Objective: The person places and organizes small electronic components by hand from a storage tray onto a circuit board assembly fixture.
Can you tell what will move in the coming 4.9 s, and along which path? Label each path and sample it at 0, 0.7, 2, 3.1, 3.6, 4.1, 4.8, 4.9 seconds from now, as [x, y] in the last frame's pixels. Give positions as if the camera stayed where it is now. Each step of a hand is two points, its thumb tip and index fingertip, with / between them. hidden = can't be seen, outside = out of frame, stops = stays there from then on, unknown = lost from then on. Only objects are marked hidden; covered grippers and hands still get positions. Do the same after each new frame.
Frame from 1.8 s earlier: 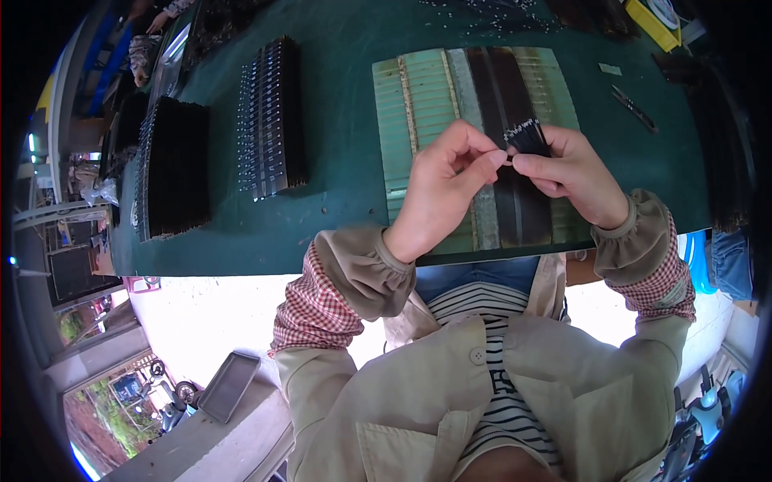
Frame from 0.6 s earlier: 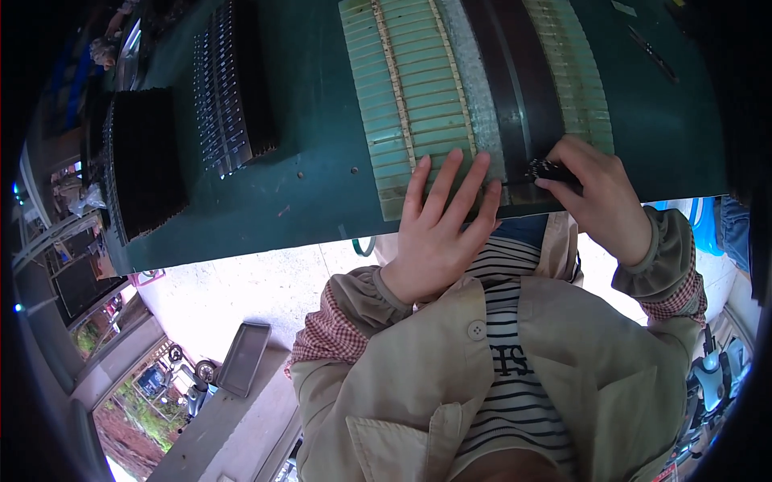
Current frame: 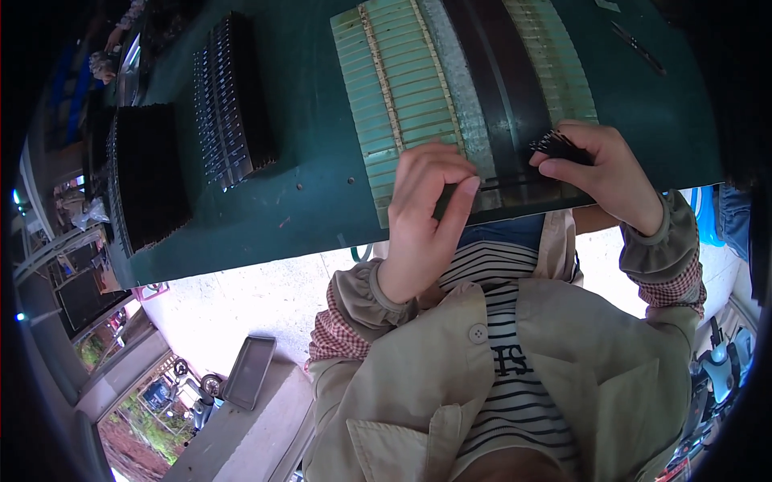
bundle of thin black components: [561, 148] [552, 152] [553, 142] [531, 137] [546, 129] [554, 127] [546, 113] [543, 114]
left hand: [468, 187]/[472, 176] [476, 207]/[489, 173] [474, 196]/[486, 168] [500, 165]/[491, 153] [441, 172]/[446, 159] [464, 184]/[472, 152] [441, 161]/[446, 151] [441, 163]/[448, 151]
right hand: [544, 171]/[541, 158] [547, 152]/[547, 141] [539, 155]/[533, 136] [529, 162]/[524, 154] [537, 146]/[534, 131] [545, 132]/[546, 117] [533, 132]/[525, 119] [530, 132]/[524, 117]

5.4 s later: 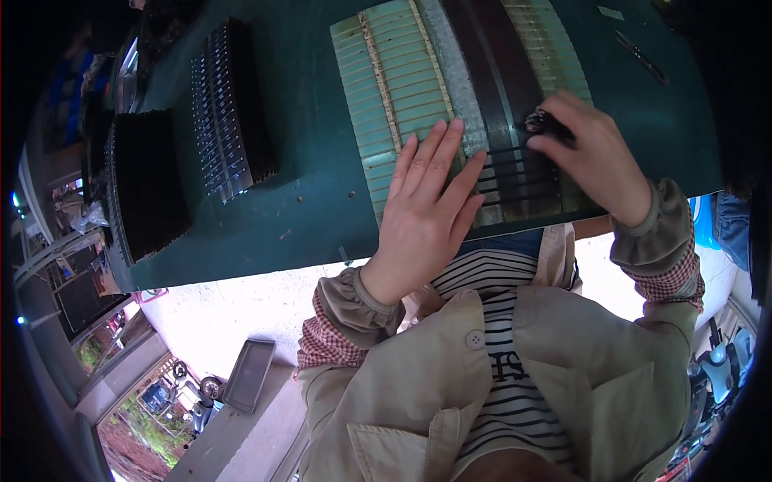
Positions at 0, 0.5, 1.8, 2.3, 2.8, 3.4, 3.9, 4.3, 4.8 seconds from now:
bundle of thin black components: [546, 124] [546, 122] [532, 126] [547, 96] [543, 108] [534, 108] [514, 116] [538, 88] [536, 92]
left hand: [470, 189]/[477, 157] [471, 152]/[468, 147] [492, 153]/[492, 136] [445, 144]/[439, 138] [450, 144]/[447, 139] [454, 155]/[471, 134] [464, 141]/[471, 122] [439, 128]/[439, 116] [438, 137]/[441, 127]
right hand: [541, 135]/[541, 116] [534, 141]/[535, 136] [529, 154]/[522, 148] [531, 116]/[526, 104] [524, 127]/[522, 117] [519, 119]/[518, 102] [516, 133]/[510, 127] [528, 106]/[525, 97] [525, 110]/[523, 96]

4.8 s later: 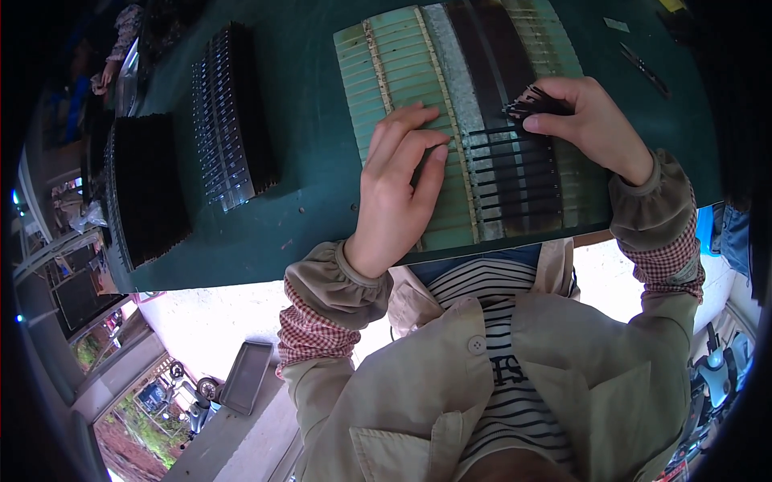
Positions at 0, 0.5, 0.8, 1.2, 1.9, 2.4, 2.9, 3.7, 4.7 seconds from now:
bundle of thin black components: [539, 106] [535, 111] [555, 93] [544, 87] [535, 92] [555, 83] [542, 81] [541, 82] [536, 73]
left hand: [441, 151]/[444, 141] [457, 161]/[473, 134] [463, 145]/[471, 119] [439, 128]/[440, 117] [437, 143]/[445, 123] [459, 152]/[465, 116] [440, 121]/[443, 106] [445, 132]/[452, 108] [433, 117]/[438, 103]
right hand: [528, 124]/[526, 110] [529, 117]/[527, 97] [544, 112]/[543, 106] [529, 104]/[524, 94] [520, 112]/[516, 96] [538, 97]/[536, 83] [528, 100]/[518, 90] [525, 97]/[517, 85] [519, 88]/[511, 77]

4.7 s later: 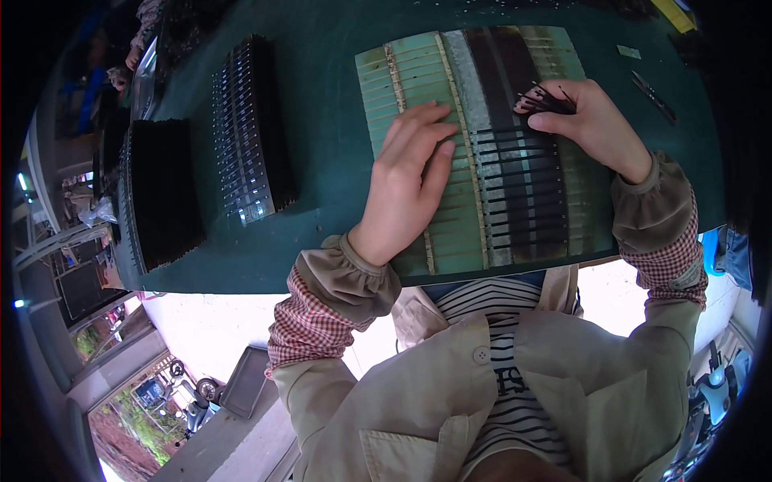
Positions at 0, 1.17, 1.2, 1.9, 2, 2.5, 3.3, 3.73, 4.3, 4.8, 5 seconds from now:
bundle of thin black components: [549, 104] [552, 87] [550, 86] [547, 90] [551, 89] [545, 93] [543, 81] [540, 80] [562, 67] [541, 72] [536, 71]
left hand: [449, 145]/[454, 132] [457, 126]/[455, 111] [454, 125]/[453, 111] [450, 132]/[456, 117] [450, 132]/[455, 116] [453, 137]/[466, 118] [470, 110]/[470, 96] [447, 119]/[452, 105] [469, 110]/[468, 89] [445, 107]/[446, 95] [443, 108]/[448, 96]
right hand: [532, 119]/[525, 107] [537, 108]/[528, 101] [535, 107]/[528, 99] [532, 108]/[524, 98] [535, 106]/[527, 97] [529, 109]/[522, 97] [534, 101]/[526, 98] [524, 101]/[516, 91] [546, 82]/[538, 74] [525, 86]/[518, 79] [520, 86]/[512, 78]

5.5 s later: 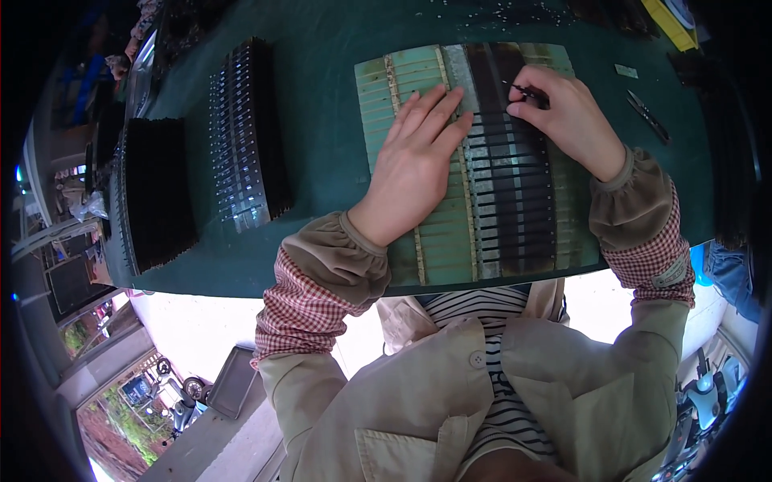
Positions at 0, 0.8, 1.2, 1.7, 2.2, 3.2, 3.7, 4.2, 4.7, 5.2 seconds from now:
bundle of thin black components: [531, 95] [507, 89] [515, 80] [527, 88] [523, 78] [555, 61] [533, 63] [531, 58] [521, 66] [496, 85]
left hand: [445, 133]/[464, 116] [483, 110]/[480, 106] [438, 113]/[443, 101] [446, 131]/[462, 111] [465, 105]/[462, 94] [458, 99]/[462, 71] [467, 85]/[465, 71] [430, 87]/[432, 83] [440, 104]/[461, 82] [483, 92]/[482, 86]
right hand: [519, 102]/[515, 92] [506, 100]/[499, 97] [510, 90]/[504, 84] [516, 90]/[511, 79] [512, 93]/[505, 91] [531, 72]/[531, 70] [512, 80]/[514, 72] [510, 74]/[506, 70] [509, 80]/[504, 67] [504, 94]/[488, 89]

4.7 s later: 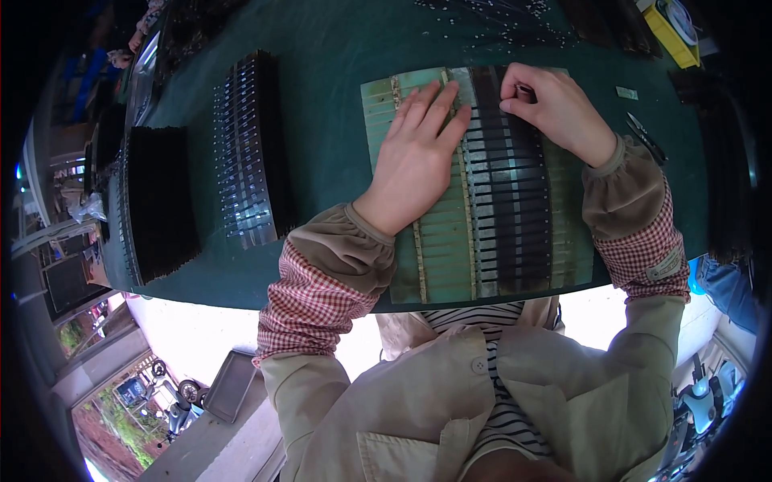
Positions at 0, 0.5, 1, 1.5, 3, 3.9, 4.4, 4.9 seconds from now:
bundle of thin black components: [523, 92] [498, 113] [517, 79] [512, 82] hidden hidden hidden hidden
small bunch of thin black components: hidden hidden hidden hidden hidden [534, 26] [581, 3] [537, 38]
left hand: [444, 129]/[465, 108] [486, 120]/[485, 113] [437, 112]/[440, 100] [439, 117]/[445, 100] [434, 103]/[447, 86] [443, 108]/[449, 89] [442, 107]/[449, 87] [442, 94]/[442, 80]
right hand: [511, 105]/[506, 92] [507, 123]/[491, 116] [513, 88]/[504, 81] [507, 92]/[499, 83] [497, 84]/[493, 77] [528, 37]/[531, 30] [572, 10]/[560, 7] [541, 46]/[523, 42]

